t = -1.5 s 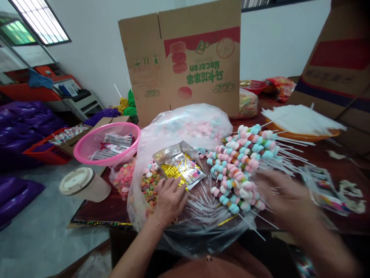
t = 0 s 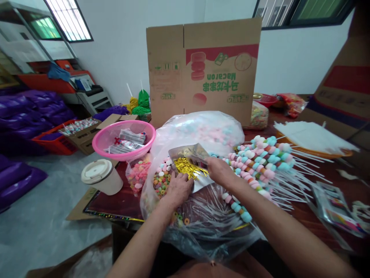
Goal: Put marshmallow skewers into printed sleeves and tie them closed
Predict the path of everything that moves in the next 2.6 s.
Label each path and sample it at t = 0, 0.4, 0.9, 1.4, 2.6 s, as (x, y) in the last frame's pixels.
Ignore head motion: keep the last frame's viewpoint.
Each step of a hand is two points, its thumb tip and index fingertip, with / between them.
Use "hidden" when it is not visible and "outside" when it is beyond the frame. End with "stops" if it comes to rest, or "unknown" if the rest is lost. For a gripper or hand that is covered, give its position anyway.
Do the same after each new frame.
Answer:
loose stack of printed sleeves: hidden (193, 210) (202, 204) (210, 209) (210, 209)
printed clear sleeve: hidden hidden hidden (203, 196) (215, 196)
left hand: (190, 185)/(191, 185) (186, 196)/(189, 193) (195, 215)/(194, 208) (200, 199)/(196, 195) (221, 203)/(216, 193)
right hand: (210, 169)/(205, 169) (209, 211)/(204, 207) (215, 218)/(210, 204) (212, 196)/(209, 196) (221, 196)/(229, 208)

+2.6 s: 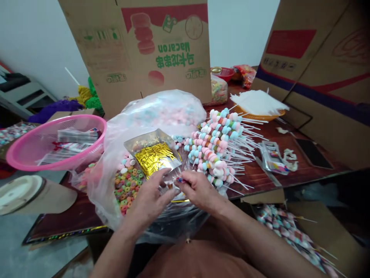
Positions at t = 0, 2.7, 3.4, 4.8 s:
printed clear sleeve: (171, 183) (178, 181) (181, 183) (192, 191)
pastel marshmallow skewer: hidden (216, 165) (213, 176) (206, 186)
left hand: (176, 189)/(173, 179) (172, 183)/(175, 192) (177, 182)/(177, 195) (210, 209)/(205, 200)
right hand: (176, 181)/(184, 190) (246, 176)/(235, 170) (250, 178)/(233, 176) (228, 186)/(230, 181)

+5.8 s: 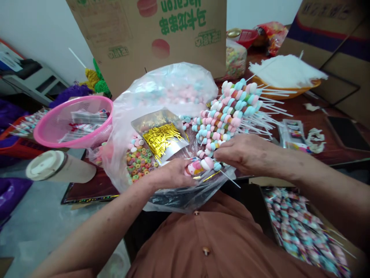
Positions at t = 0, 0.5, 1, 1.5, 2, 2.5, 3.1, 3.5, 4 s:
printed clear sleeve: (193, 168) (197, 165) (179, 181) (175, 190) (166, 202) (141, 181) (154, 188) (161, 195) (159, 195)
pastel marshmallow skewer: (199, 167) (197, 166) (176, 187) (172, 195) (165, 204) (140, 184) (153, 191) (161, 197) (159, 199)
gold twist tie: hidden hidden hidden hidden hidden hidden (155, 169) (163, 174) (167, 176)
left hand: (200, 185)/(201, 173) (210, 185)/(209, 174) (185, 177)/(184, 185) (194, 186)/(185, 190) (185, 195)/(183, 202) (144, 175)/(149, 177) (158, 169)/(160, 175) (160, 171)/(163, 183) (168, 175)/(168, 188)
right hand: (230, 158)/(230, 164) (217, 152)/(221, 159) (197, 154)/(202, 160) (183, 169)/(190, 178) (187, 184)/(187, 186) (157, 143)/(158, 148) (155, 169)/(159, 174) (162, 175)/(164, 172) (160, 183)/(166, 185)

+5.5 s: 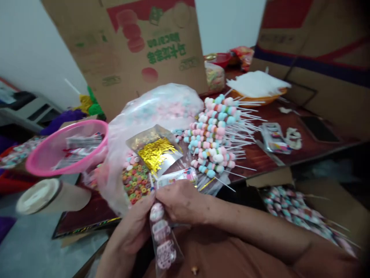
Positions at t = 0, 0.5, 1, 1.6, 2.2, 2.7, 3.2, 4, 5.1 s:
printed clear sleeve: hidden hidden hidden (177, 174) (189, 182) (196, 184) (184, 178) (190, 187) (192, 188)
pastel marshmallow skewer: hidden hidden hidden hidden hidden hidden (224, 144) (208, 180) (198, 186)
left hand: (160, 192)/(163, 196) (204, 190)/(205, 190) (185, 178)/(181, 171) (172, 176)/(173, 176) (194, 189)/(187, 191) (194, 190)/(192, 196) (177, 184)/(183, 180) (198, 197)/(195, 179) (197, 207)/(191, 201)
right hand: (157, 209)/(160, 205) (218, 180)/(213, 175) unknown

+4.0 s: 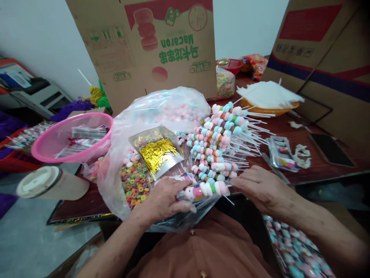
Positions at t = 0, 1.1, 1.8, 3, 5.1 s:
printed clear sleeve: (187, 194) (189, 195) (193, 193) (143, 227) hidden
pastel marshmallow skewer: (207, 189) (196, 194) (192, 193) (142, 228) hidden
left hand: (194, 206)/(194, 186) (192, 216)/(186, 208) (202, 200)/(199, 201) (168, 210)/(162, 220) unknown
right hand: (241, 186)/(231, 188) (223, 186)/(223, 193) (201, 185)/(204, 191) (169, 200)/(167, 200) unknown

